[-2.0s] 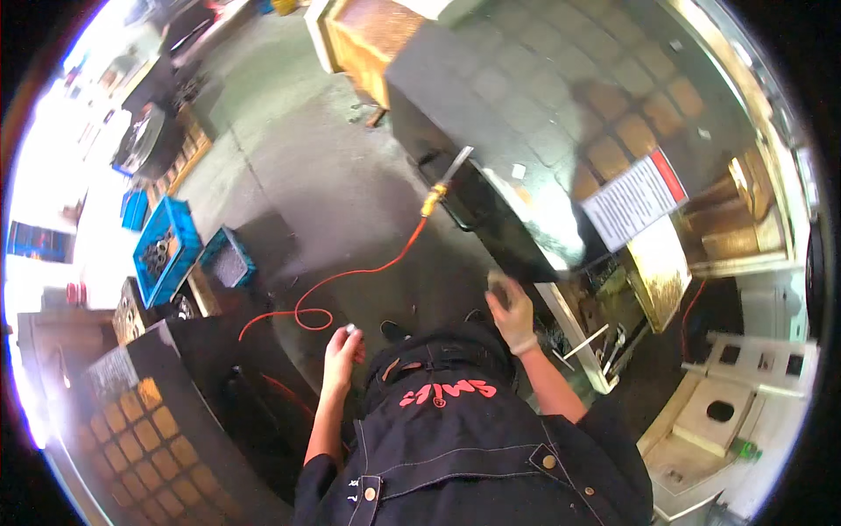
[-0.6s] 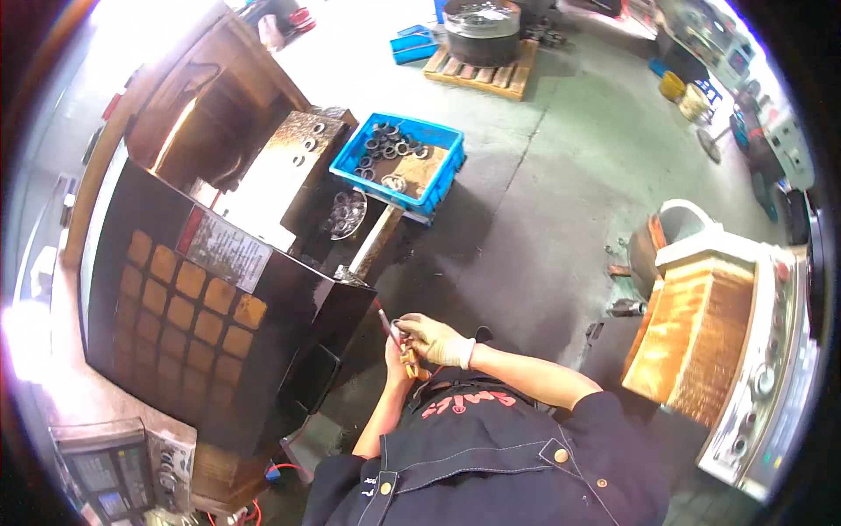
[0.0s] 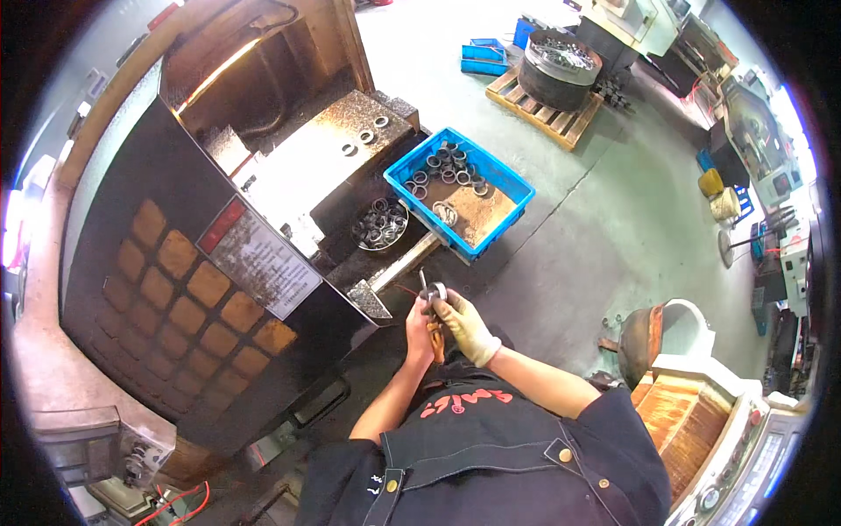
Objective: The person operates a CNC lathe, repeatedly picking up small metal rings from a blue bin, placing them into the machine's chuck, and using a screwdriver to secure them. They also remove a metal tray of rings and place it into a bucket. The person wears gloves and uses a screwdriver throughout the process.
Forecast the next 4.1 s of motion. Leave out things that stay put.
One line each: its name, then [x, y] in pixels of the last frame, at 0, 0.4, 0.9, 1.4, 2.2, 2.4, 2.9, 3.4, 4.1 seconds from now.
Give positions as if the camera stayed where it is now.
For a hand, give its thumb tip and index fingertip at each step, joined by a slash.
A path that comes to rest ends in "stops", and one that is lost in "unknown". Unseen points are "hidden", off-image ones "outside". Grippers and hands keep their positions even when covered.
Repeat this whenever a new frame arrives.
yellow-handled air blow gun with red hose: [435, 335] [415, 324] [395, 304] [407, 320] [377, 327] [361, 335] [307, 377] [294, 379] [246, 329]
small metal ring: [436, 292] [374, 260] [376, 241] hidden hidden hidden hidden hidden hidden
small metal ring: hidden hidden hidden hidden [421, 185] [424, 183] [405, 213] [272, 317] [218, 269]
left hand: [417, 299]/[431, 299] [380, 302]/[388, 285] [414, 299]/[399, 295] [421, 322]/[412, 311] [388, 326]/[378, 316] [377, 335]/[363, 326] [324, 373]/[310, 368] [310, 375]/[301, 368] [255, 332]/[254, 330]
right hand: [438, 299]/[430, 298] [373, 269]/[369, 275] [373, 243]/[371, 252] [381, 235]/[384, 221] [423, 191]/[424, 190] [425, 189]/[426, 187] [410, 208]/[403, 212] [273, 324]/[273, 324] [214, 266]/[214, 266]

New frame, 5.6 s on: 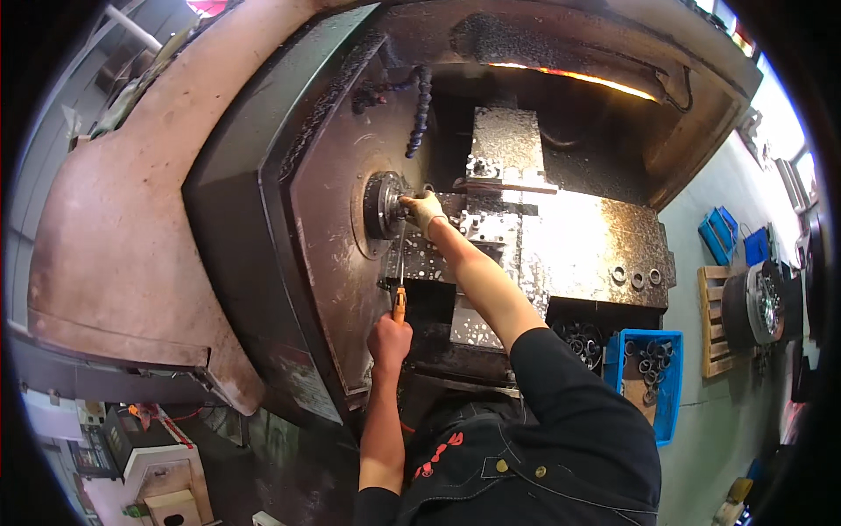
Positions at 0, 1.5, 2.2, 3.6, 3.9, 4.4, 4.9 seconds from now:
yellow-handled air blow gun with red hose: [399, 302] [409, 312] [397, 300] [416, 326] [423, 377] [261, 475] [228, 404]
small metal ring: hidden [417, 221] [403, 225] [405, 206] [402, 207] [421, 195] [415, 195]
left hand: [401, 322]/[395, 320] [404, 332]/[400, 326] [399, 318]/[392, 316] [414, 339]/[410, 331] [425, 385]/[422, 369] [280, 471]/[266, 453] [227, 406]/[220, 392]
right hand: [400, 198]/[411, 194] [406, 212]/[404, 213] [409, 213]/[407, 213] [401, 212]/[404, 210] [402, 207]/[403, 202] [418, 194]/[418, 189] [415, 196]/[416, 192]

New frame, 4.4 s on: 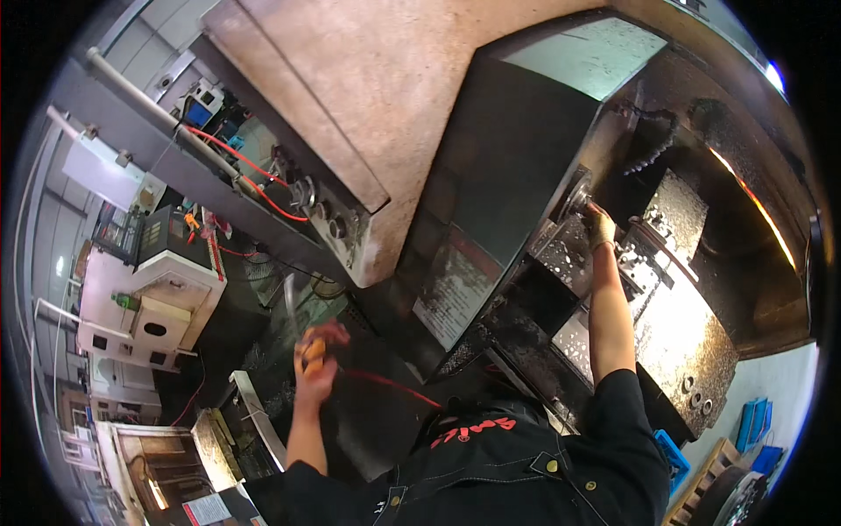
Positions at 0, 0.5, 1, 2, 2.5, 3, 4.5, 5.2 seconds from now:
yellow-handled air blow gun with red hose: [311, 352] [329, 267] [309, 271] [343, 302] [437, 451] [447, 494] [329, 476] [326, 503]
black sliding lathe door with amber grid window: [493, 197] [493, 197] [493, 197] [460, 253] [567, 364] [613, 382] hidden hidden
small metal ring: hidden hidden hidden hidden hidden outside [282, 457] hidden
left hand: [334, 360]/[335, 335] [326, 268]/[328, 251] [309, 275]/[318, 259] [344, 312]/[352, 272] [428, 451]/[453, 460] [443, 490]/[448, 493] [331, 478]/[334, 479] [326, 500]/[317, 498]
right hand: [587, 204]/[588, 201] [585, 204]/[586, 201] [580, 206]/[581, 201] [426, 381]/[434, 365] [517, 467]/[536, 454] outside [277, 462]/[284, 463] [254, 490]/[259, 495]

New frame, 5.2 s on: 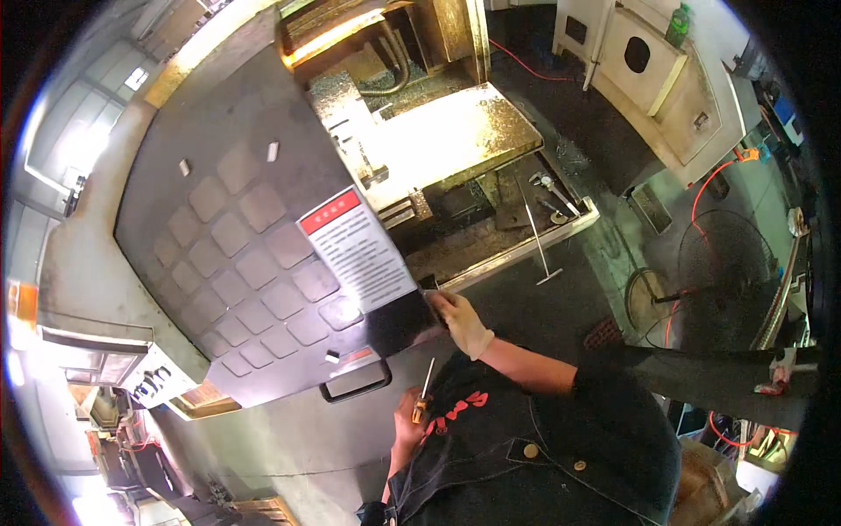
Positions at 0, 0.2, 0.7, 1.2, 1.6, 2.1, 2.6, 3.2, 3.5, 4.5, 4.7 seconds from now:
yellow-handled air blow gun with red hose: [419, 409] [398, 421] [377, 426] [364, 393] [351, 344] [307, 298] [300, 279] [294, 268] [296, 261] [305, 216] [302, 211]
gray sliding lathe door with grid window: [263, 237] [266, 252] [229, 281] [190, 280] [158, 267] stops
small metal ring: hidden hidden hidden hidden [368, 283] [294, 219] [277, 188] hidden hidden [293, 211] [286, 221]
small metal ring: hidden hidden hidden [273, 198] [273, 198] [273, 198] [273, 198] [282, 199] [293, 194] hidden hidden
left hand: [424, 409]/[426, 394] [405, 421]/[406, 405] [381, 431]/[383, 417] [373, 396]/[370, 381] [359, 351]/[356, 338] [315, 307]/[311, 307] [306, 291]/[301, 289] [299, 280]/[295, 280] [300, 272]/[296, 273] [303, 230]/[299, 229] [301, 224]/[295, 224]
right hand: [437, 289]/[426, 293] [448, 286]/[438, 287] [385, 314]/[382, 314] [312, 352]/[310, 347] [367, 302]/[366, 310] [295, 232]/[297, 234] [273, 201]/[284, 197] [285, 199]/[286, 205] [291, 204]/[297, 200] [293, 208]/[293, 209] [291, 224]/[293, 222]

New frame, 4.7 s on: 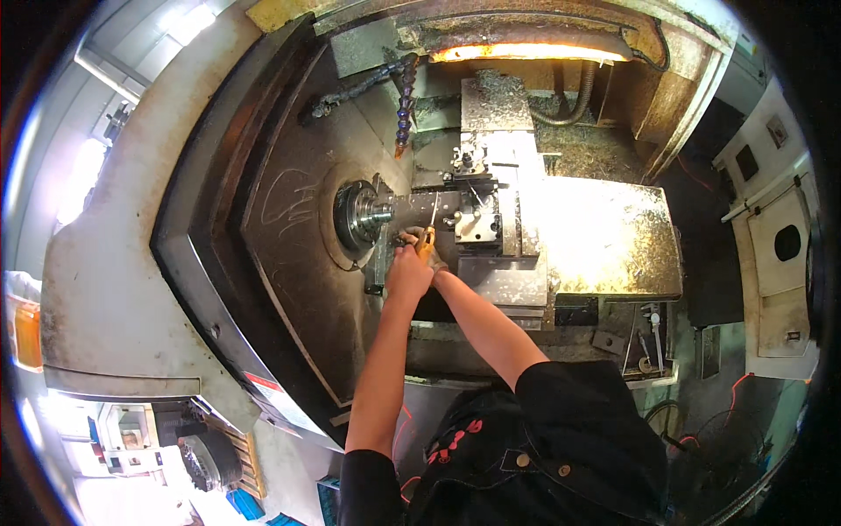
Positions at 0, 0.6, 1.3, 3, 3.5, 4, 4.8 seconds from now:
yellow-handled air blow gun with red hose: [426, 243] [439, 236] [393, 279] [229, 421] [231, 415] [232, 413] [416, 490]
gray sliding lathe door with grid window: [213, 302] [213, 302] [213, 302] [213, 302] [213, 302] [247, 342] [370, 373]
small metal ring: [401, 241] [411, 228] [418, 209] [403, 204] [390, 214] [390, 214] hidden
small metal ring: hidden hidden hidden hidden hidden [365, 449] [507, 499]
left hand: [420, 262]/[411, 253] [429, 255]/[423, 249] [394, 297]/[389, 292] [227, 433]/[229, 415] [238, 436]/[232, 416] [243, 424]/[235, 403] [421, 494]/[418, 490]
right hand: [401, 236]/[403, 231] [416, 223]/[412, 221] [405, 206]/[414, 202] [407, 206]/[417, 190] [373, 334]/[368, 333] [350, 430]/[349, 414] [523, 469]/[511, 461]

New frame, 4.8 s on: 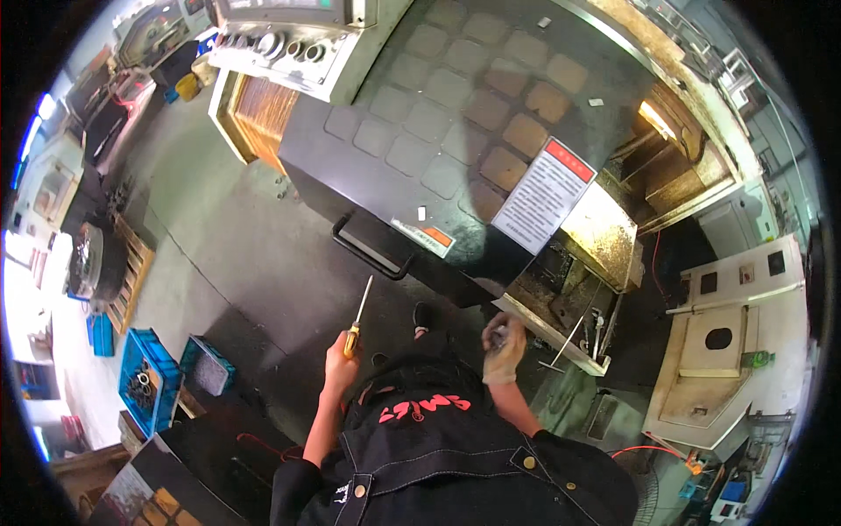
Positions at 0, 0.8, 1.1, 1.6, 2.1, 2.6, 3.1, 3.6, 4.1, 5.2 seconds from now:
yellow-handled air blow gun with red hose: [352, 341] [380, 386] [386, 392] [382, 422] [236, 422] [157, 382] [131, 353] [120, 363] [129, 362] [145, 362]
small metal ring: [498, 337] [433, 330] [433, 326] [348, 356] [209, 356] [150, 360] [119, 327] [113, 333] [120, 342] [138, 347]
left hand: [355, 349]/[354, 342] [379, 390]/[380, 378] [388, 396]/[386, 383] [389, 420]/[370, 414] [244, 410]/[236, 406] [158, 366]/[153, 367] [127, 332]/[127, 343] [116, 340]/[116, 350] [123, 343]/[124, 353] [141, 346]/[137, 356]
right hand: [512, 318]/[493, 316] [437, 314]/[424, 320] [443, 312]/[425, 316] [350, 333]/[335, 341] [196, 328]/[207, 354] [134, 355]/[149, 360] [102, 314]/[119, 334] [100, 317]/[116, 337] [107, 328]/[120, 348] [137, 341]/[139, 350]

